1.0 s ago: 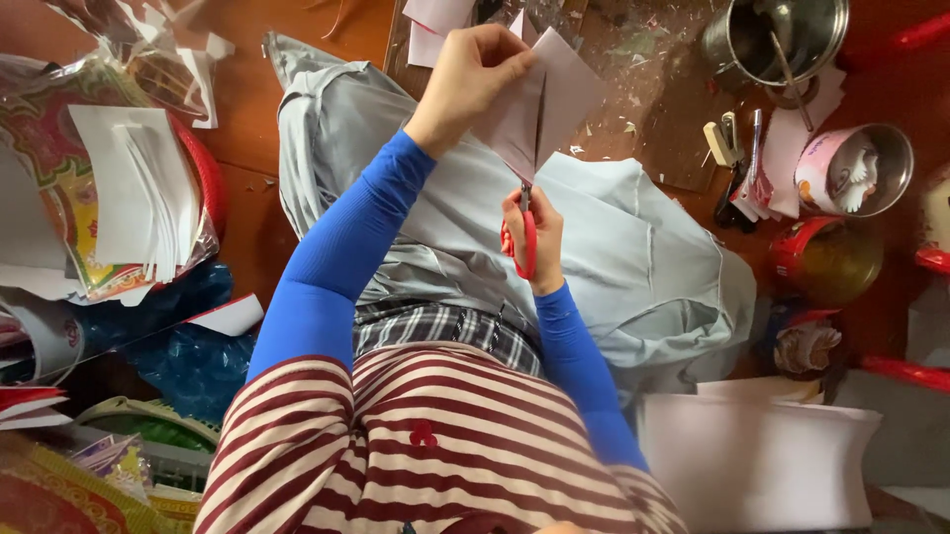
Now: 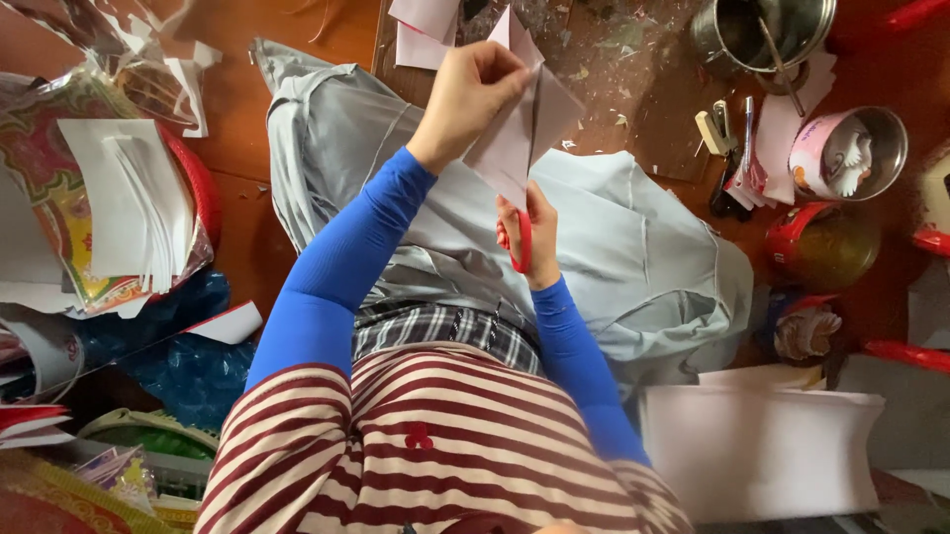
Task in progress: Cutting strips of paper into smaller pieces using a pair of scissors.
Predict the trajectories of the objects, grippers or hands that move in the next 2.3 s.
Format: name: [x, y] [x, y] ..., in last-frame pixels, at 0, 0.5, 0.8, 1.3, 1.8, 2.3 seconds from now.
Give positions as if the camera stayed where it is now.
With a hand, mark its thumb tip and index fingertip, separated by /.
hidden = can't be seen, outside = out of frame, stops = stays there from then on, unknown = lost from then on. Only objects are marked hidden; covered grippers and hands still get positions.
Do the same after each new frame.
red-handled scissors: [527, 187] [540, 163] [544, 156] [542, 114] [513, 96] [570, 147]
folded pale pink paper: [505, 142] [519, 172] [522, 166] [512, 145] [492, 106] [448, 90]
triangular pink and red paper piece: [555, 111] [563, 128] [568, 121] [555, 106] [543, 91] [531, 76]
left hand: [529, 74]/[526, 76] [538, 105]/[535, 102] [543, 99]/[540, 99] [536, 81]/[532, 83] [507, 50]/[508, 58] [446, 23]/[448, 30]
right hand: [503, 199]/[503, 200] [516, 186]/[509, 178] [518, 184]/[513, 176] [531, 136]/[514, 128] [499, 108]/[494, 97] [548, 168]/[550, 171]

